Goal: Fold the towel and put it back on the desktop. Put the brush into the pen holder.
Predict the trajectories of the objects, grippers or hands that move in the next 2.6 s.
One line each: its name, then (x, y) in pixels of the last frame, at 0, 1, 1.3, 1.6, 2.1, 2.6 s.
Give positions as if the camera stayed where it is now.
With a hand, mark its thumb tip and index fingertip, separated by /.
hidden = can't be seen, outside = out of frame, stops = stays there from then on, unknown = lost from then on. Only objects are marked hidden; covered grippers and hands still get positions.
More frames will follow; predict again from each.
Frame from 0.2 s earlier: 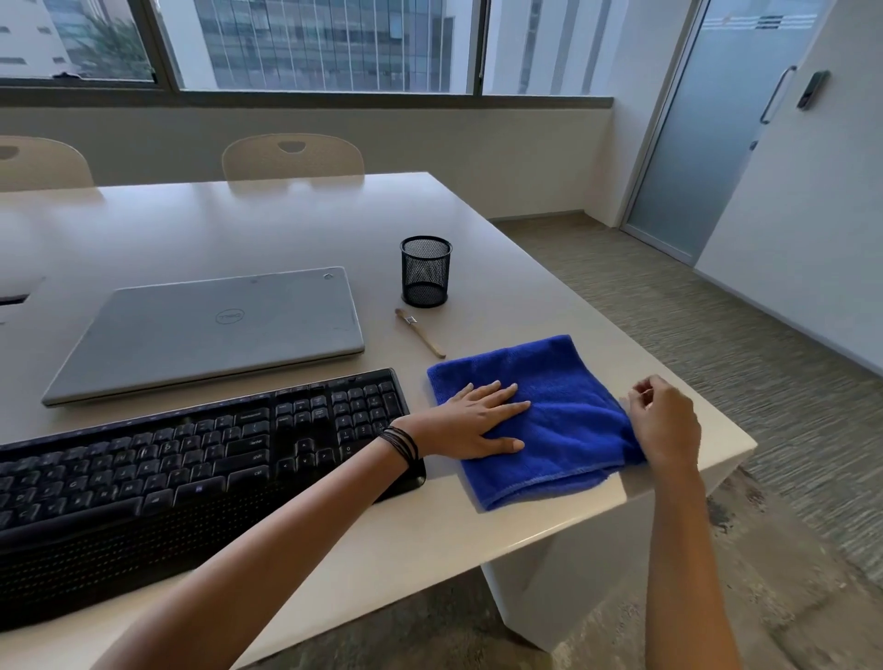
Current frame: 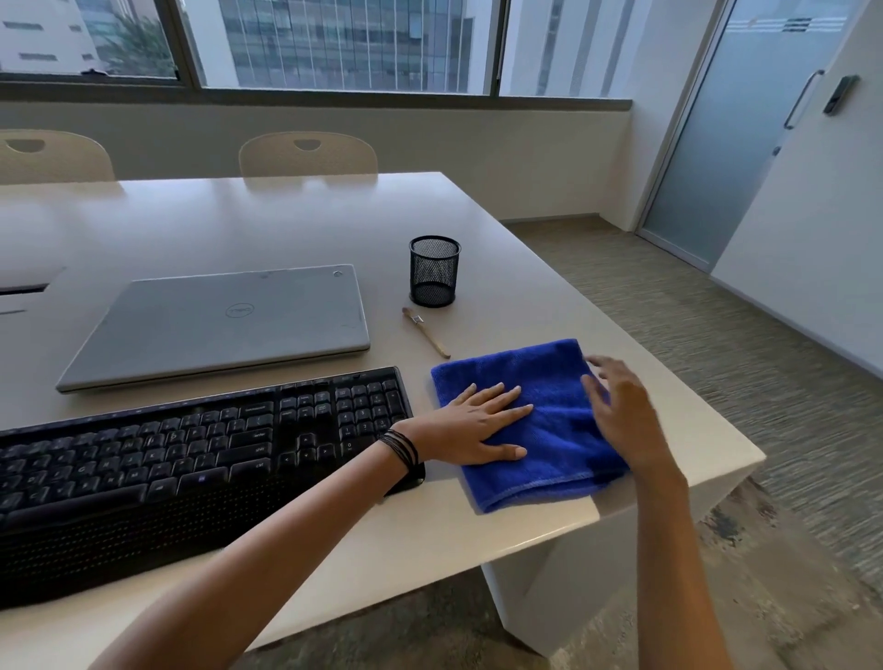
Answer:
small wooden brush: (425, 333) (419, 323) (408, 326) (422, 295) (455, 221) (446, 226)
left hand: (519, 448)/(531, 401) (393, 338)/(399, 329) (392, 309)/(399, 298) (386, 271)/(391, 257) (414, 250)/(409, 235) (417, 254)/(413, 252)
right hand: (586, 377)/(584, 358) (429, 336)/(436, 333) (436, 334)/(428, 330) (444, 299)/(436, 300) (478, 224)/(476, 213) (457, 224)/(466, 205)

